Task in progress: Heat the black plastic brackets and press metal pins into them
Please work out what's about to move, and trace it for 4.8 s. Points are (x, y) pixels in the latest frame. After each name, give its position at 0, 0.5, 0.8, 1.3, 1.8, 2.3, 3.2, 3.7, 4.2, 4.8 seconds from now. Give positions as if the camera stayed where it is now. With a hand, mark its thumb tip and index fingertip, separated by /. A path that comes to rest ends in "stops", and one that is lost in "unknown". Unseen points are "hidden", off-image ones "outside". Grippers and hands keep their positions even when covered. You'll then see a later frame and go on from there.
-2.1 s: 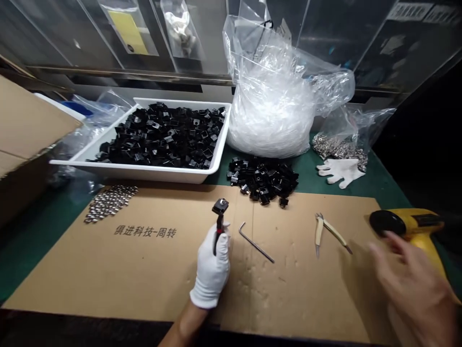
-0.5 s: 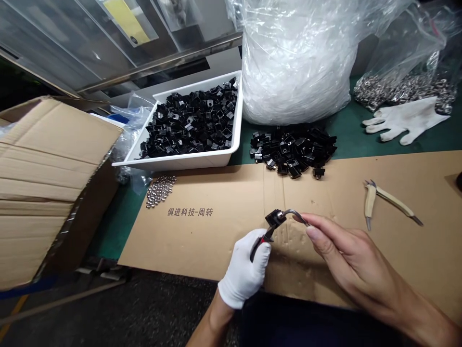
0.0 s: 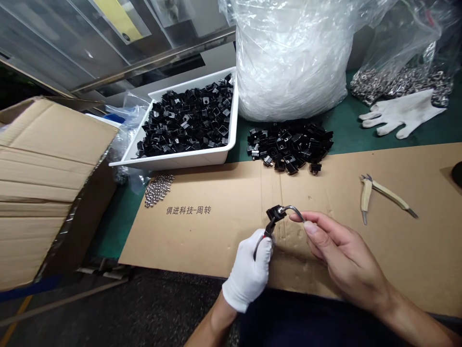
red and black pliers: (266, 234) (270, 230) (269, 226) (267, 225) (272, 229) (272, 236) (259, 229) (179, 247) (174, 254) (171, 253)
metal hex key: (301, 218) (297, 219) (296, 220) (290, 217) (294, 220) (302, 222) (299, 221) (221, 212) (174, 207) (164, 198)
black plastic bracket: (276, 213) (274, 209) (273, 208) (271, 205) (273, 208) (277, 212) (264, 208) (171, 227) (168, 238) (163, 238)
small metal pin: (282, 210) (280, 207) (279, 206) (276, 204) (279, 206) (284, 210) (283, 213) (203, 212) (156, 211) hidden
left hand: (269, 238)/(274, 250) (268, 233)/(278, 251) (269, 233)/(279, 251) (269, 231)/(277, 249) (274, 236)/(282, 251) (274, 241)/(280, 254) (259, 236)/(266, 248) (173, 252)/(198, 250) (165, 262)/(190, 249) (162, 260)/(189, 247)
right hand: (306, 226)/(292, 215) (300, 228)/(291, 211) (297, 229)/(290, 212) (291, 227)/(288, 211) (293, 232)/(290, 216) (307, 233)/(295, 215) (302, 223)/(290, 223) unknown

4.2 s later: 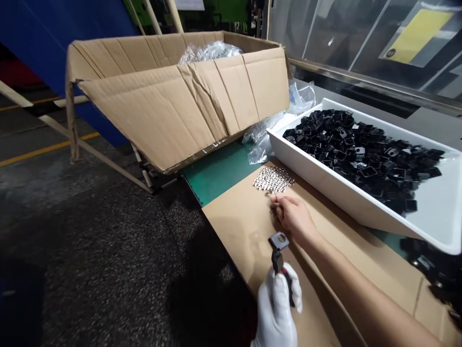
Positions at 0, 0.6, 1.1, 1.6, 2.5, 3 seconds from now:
red and black pliers: (279, 268) (277, 263) (358, 200) (352, 183) (434, 271) (438, 276)
metal hex key: (277, 203) (296, 197) (358, 273) outside outside outside
black plastic bracket: (279, 241) (275, 236) (380, 172) hidden hidden hidden
left hand: (277, 275)/(293, 280) (276, 269)/(292, 274) (368, 212)/(354, 225) (351, 196)/(340, 182) (427, 283)/(416, 261) (437, 290)/(422, 264)
right hand: (275, 195)/(272, 202) (298, 205)/(290, 206) unknown

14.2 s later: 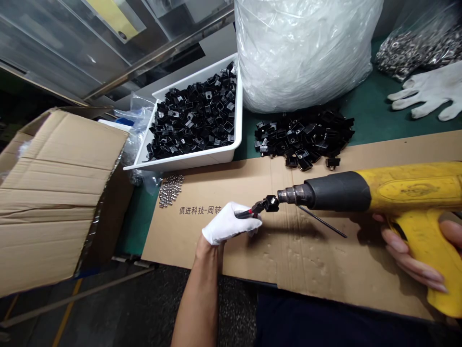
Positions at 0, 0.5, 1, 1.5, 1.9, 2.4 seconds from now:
red and black pliers: (250, 212) (250, 210) (257, 213) (265, 214) stops
black plastic bracket: (271, 203) (270, 200) (264, 189) (273, 191) stops
left hand: (261, 224)/(258, 231) (262, 220)/(257, 230) (265, 214)/(265, 220) (271, 216)/(271, 220) stops

